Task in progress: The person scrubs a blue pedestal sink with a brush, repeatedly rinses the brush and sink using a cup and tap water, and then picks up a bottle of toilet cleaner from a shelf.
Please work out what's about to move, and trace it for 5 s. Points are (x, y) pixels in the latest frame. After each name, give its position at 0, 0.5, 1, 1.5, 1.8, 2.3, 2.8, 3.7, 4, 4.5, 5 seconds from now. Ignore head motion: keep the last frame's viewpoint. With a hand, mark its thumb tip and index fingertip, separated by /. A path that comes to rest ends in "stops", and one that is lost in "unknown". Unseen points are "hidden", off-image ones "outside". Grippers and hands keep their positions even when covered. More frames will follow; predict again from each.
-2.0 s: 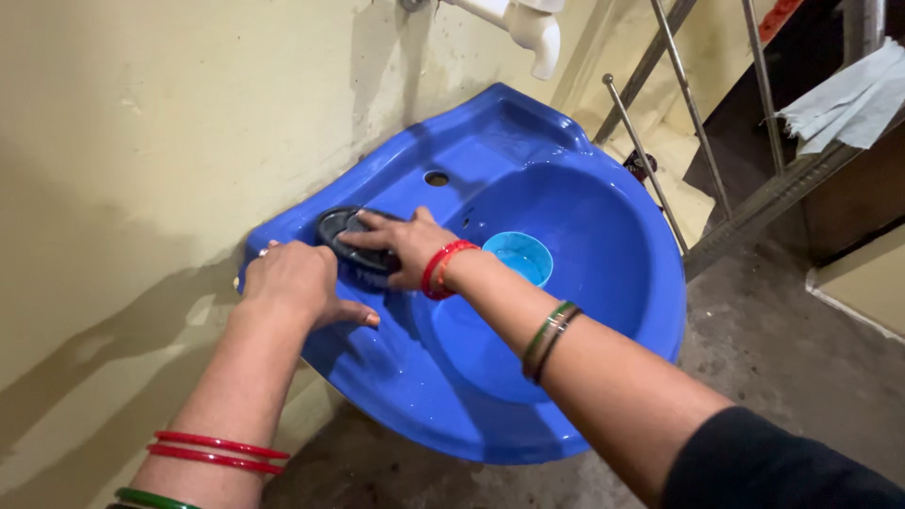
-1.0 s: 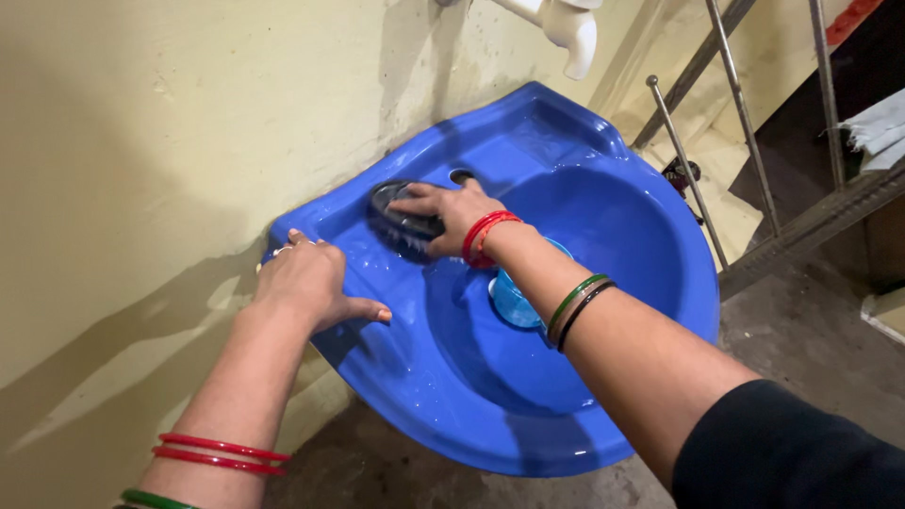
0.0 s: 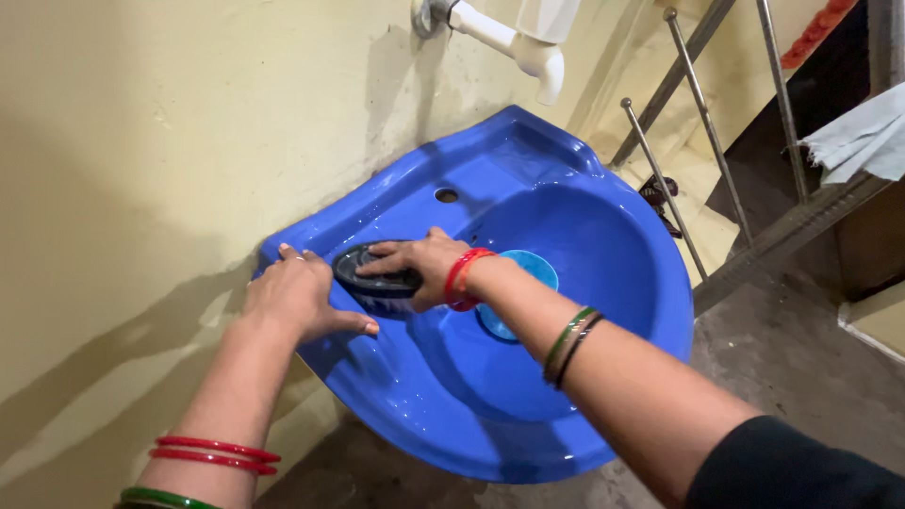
black oval scrub brush: (379, 274) (400, 224) (391, 279) (398, 294) (416, 282) (466, 371) (512, 386) (488, 351) (547, 328) (560, 336) (458, 330)
left hand: (372, 337)/(302, 257) (374, 336)/(290, 250) (372, 331)/(300, 250) (368, 336)/(309, 251) (375, 342)/(345, 293) (380, 402)/(382, 329) (393, 353)/(398, 324) (462, 406)/(447, 366) (468, 434)/(448, 383) (486, 439)/(464, 380) (404, 404)/(383, 359)
right hand: (417, 309)/(357, 275) (426, 262)/(391, 211) (424, 331)/(382, 272) (427, 340)/(386, 272) (417, 330)/(411, 257) (467, 406)/(452, 345) (501, 420)/(498, 387) (491, 400)/(470, 334) (549, 376)/(534, 313) (557, 391)/(548, 322) (437, 391)/(446, 315)

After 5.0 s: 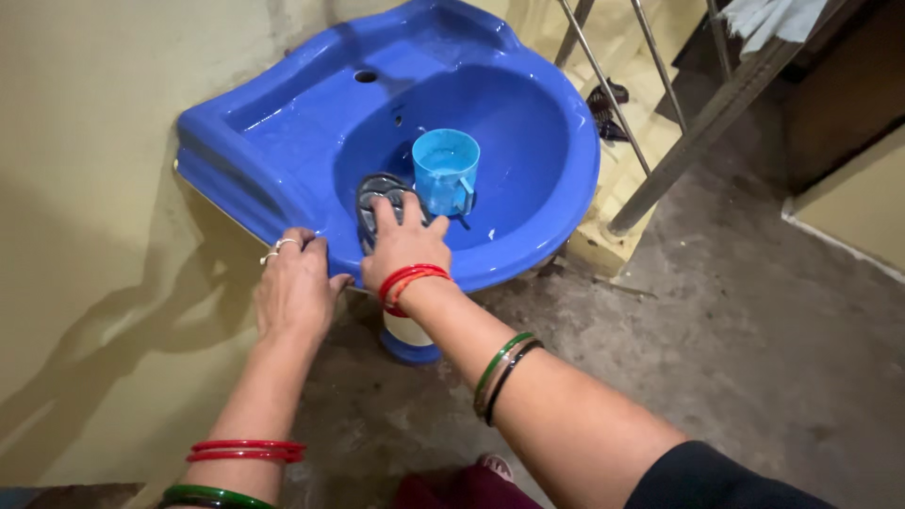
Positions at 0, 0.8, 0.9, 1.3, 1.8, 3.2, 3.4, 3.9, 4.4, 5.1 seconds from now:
black oval scrub brush: (386, 211) (449, 225) (463, 224) (490, 206) (509, 199) (389, 248) (415, 258) (368, 234) (382, 245) (492, 228)
left hand: (347, 280)/(322, 244) (436, 294)/(409, 250) (447, 293)/(417, 250) (424, 294)/(408, 262) (431, 300)/(414, 273) (350, 297)/(333, 241) (355, 307)/(332, 228) (365, 305)/(332, 236) (354, 300)/(325, 241) (422, 305)/(390, 285)
right hand: (373, 264)/(374, 199) (450, 284)/(440, 218) (468, 278)/(452, 215) (486, 241)/(471, 208) (516, 232)/(493, 200) (379, 252)/(404, 233) (403, 267)/(422, 248) (353, 232)/(379, 230) (367, 247)/(388, 245) (491, 243)/(494, 216)

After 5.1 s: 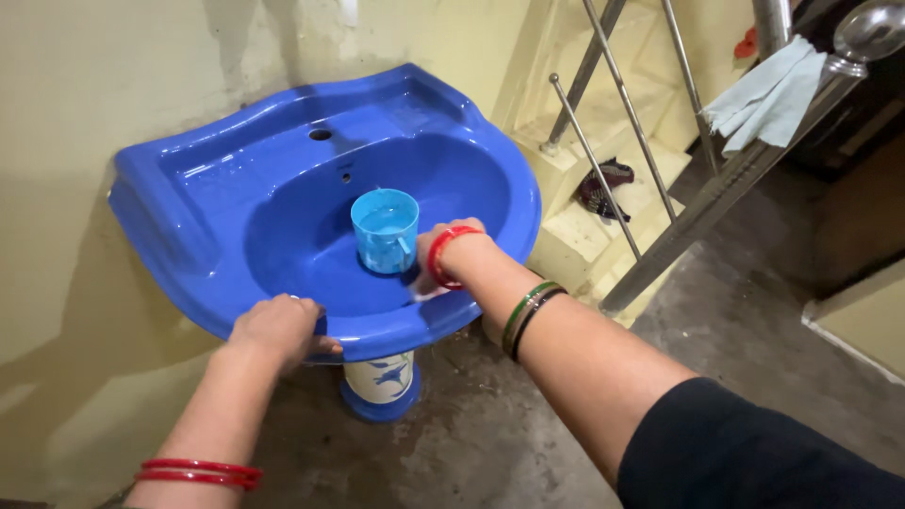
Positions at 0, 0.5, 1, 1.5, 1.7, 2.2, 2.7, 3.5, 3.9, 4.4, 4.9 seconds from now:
black oval scrub brush: (428, 280) (448, 251) (433, 275) (336, 299) (316, 302) (338, 280) (409, 212) (383, 245) (388, 190) (354, 134) (352, 172)
light blue plastic mug: (385, 230) (385, 230) (385, 230) (385, 230) (385, 230) (385, 230) (385, 230) (374, 250) (350, 244) (274, 191) (239, 164)
left hand: (337, 350)/(314, 325) (376, 339)/(362, 305) (368, 326)/(365, 289) (303, 290)/(312, 285) (273, 286)/(263, 281) (249, 249)/(232, 246) (332, 227)/(326, 198) (375, 254)/(351, 255) (322, 257)/(315, 244) (221, 186)/(230, 178) (198, 164)/(209, 161)
right hand: (421, 295)/(437, 268) (453, 291)/(457, 244) (435, 312)/(461, 260) (315, 342)/(360, 286) (292, 337)/(347, 288) (331, 291)/(352, 287) (415, 213)/(428, 202) (390, 234)/(370, 221) (390, 184)/(399, 166) (355, 130)/(374, 107) (351, 171)/(377, 146)

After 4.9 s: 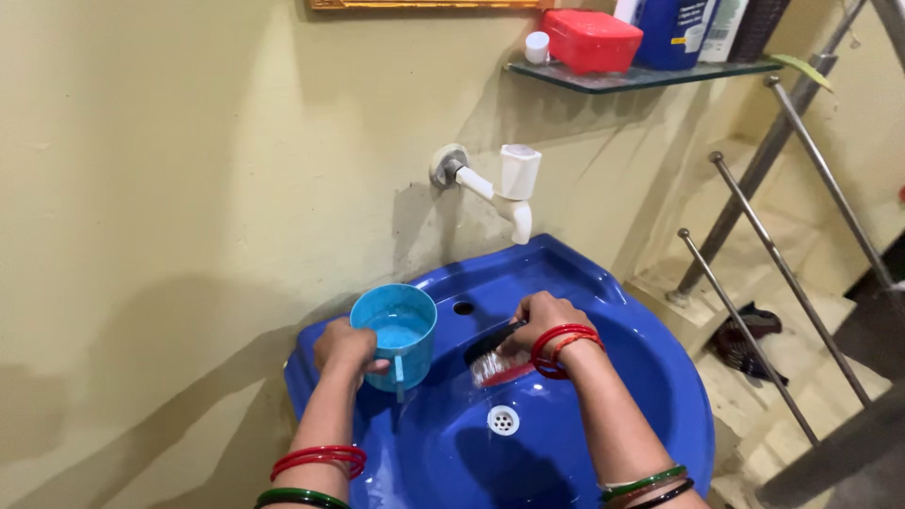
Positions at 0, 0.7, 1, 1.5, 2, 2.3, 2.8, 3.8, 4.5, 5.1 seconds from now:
black oval scrub brush: (501, 355) (476, 410) (486, 463) (475, 449) (504, 416) (519, 409) (544, 402) (490, 418) (505, 449) (540, 414)
light blue plastic mug: (394, 335) (376, 321) stops
left hand: (365, 338)/(371, 332) (436, 348)/(411, 318) (460, 413)/(444, 374) (478, 441)/(464, 399) (494, 451)/(472, 394) (470, 463)/(459, 407) (451, 470)/(448, 418) (424, 429)/(435, 401) (436, 428)/(443, 398) (480, 443)/(480, 421)
right hand: (502, 357)/(523, 328) (474, 408)/(490, 386) (490, 474)/(496, 446) (475, 502)/(462, 446) (520, 455)/(489, 396) (536, 458)/(509, 392) (551, 449)/(524, 385) (505, 471)/(473, 400) (541, 488)/(495, 426) (554, 467)/(528, 401)

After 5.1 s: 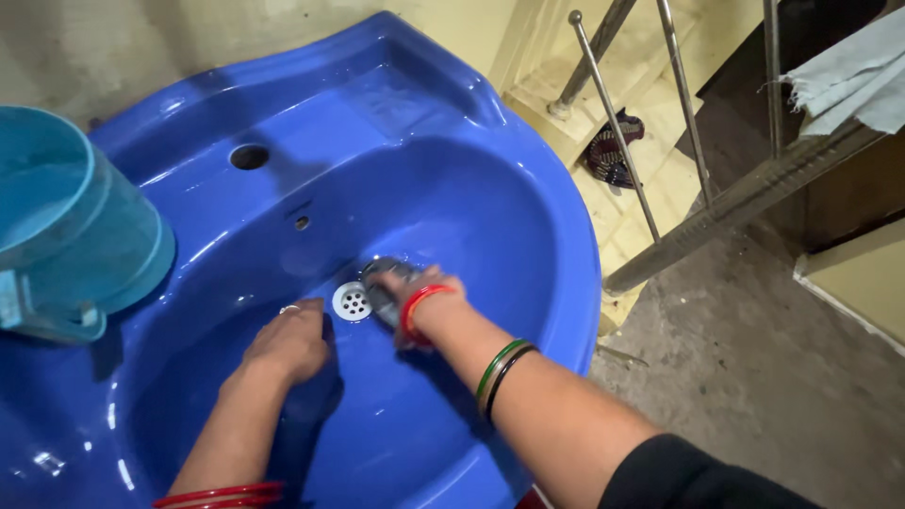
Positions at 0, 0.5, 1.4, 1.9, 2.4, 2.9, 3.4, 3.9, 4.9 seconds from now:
black oval scrub brush: (392, 293) (355, 294) (467, 233) (449, 372) (432, 373) (407, 399) (457, 323) (446, 368) (422, 399)
left hand: (314, 336)/(317, 306) (329, 344)/(320, 293) (334, 322)/(330, 268) (316, 350)/(300, 313) (391, 464)/(305, 406) (404, 486)/(310, 409) outside/(319, 379) (363, 491)/(331, 432) (364, 489)/(309, 448)
right hand: (406, 354)/(379, 277) (386, 352)/(333, 286) (487, 266)/(466, 231) (405, 354)/(429, 341) (419, 384)/(424, 358) (381, 433)/(376, 389) (461, 385)/(429, 312) (440, 440)/(421, 349) (419, 478)/(400, 387)

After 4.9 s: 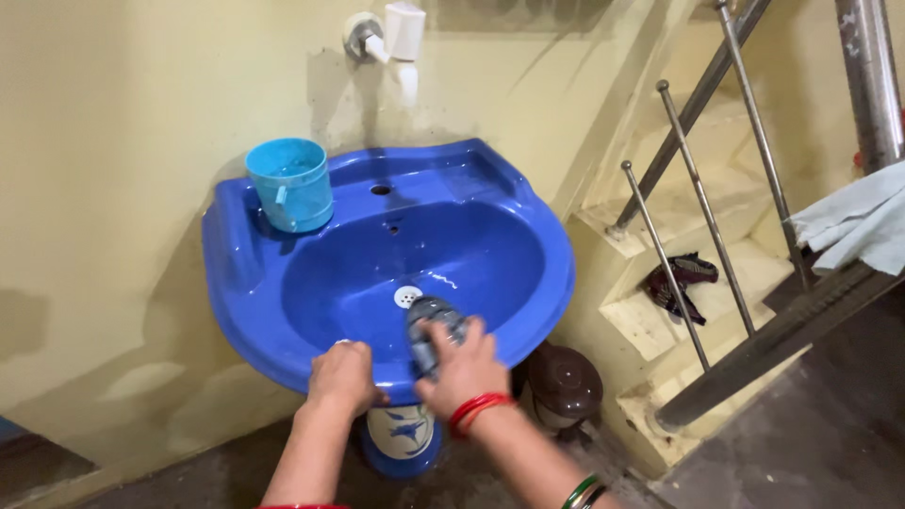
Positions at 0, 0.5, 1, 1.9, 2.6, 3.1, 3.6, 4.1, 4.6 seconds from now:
black oval scrub brush: (437, 336) (493, 292) (464, 307) (469, 312) (456, 310) (427, 310) (458, 333) (364, 340) (491, 304)
left hand: (388, 402)/(363, 367) (440, 381)/(395, 350) (455, 361)/(425, 336) (458, 358)/(433, 330) (434, 332)/(417, 322) (292, 344)/(279, 334) (267, 346)/(252, 331) (271, 347)/(269, 332) (403, 341)/(359, 318)
right hand: (423, 387)/(426, 326) (488, 340)/(481, 283) (463, 364)/(452, 299) (470, 367)/(459, 306) (468, 362)/(446, 307) (428, 349)/(415, 306) (433, 344)/(441, 335) (337, 327)/(347, 341) (494, 320)/(472, 310)

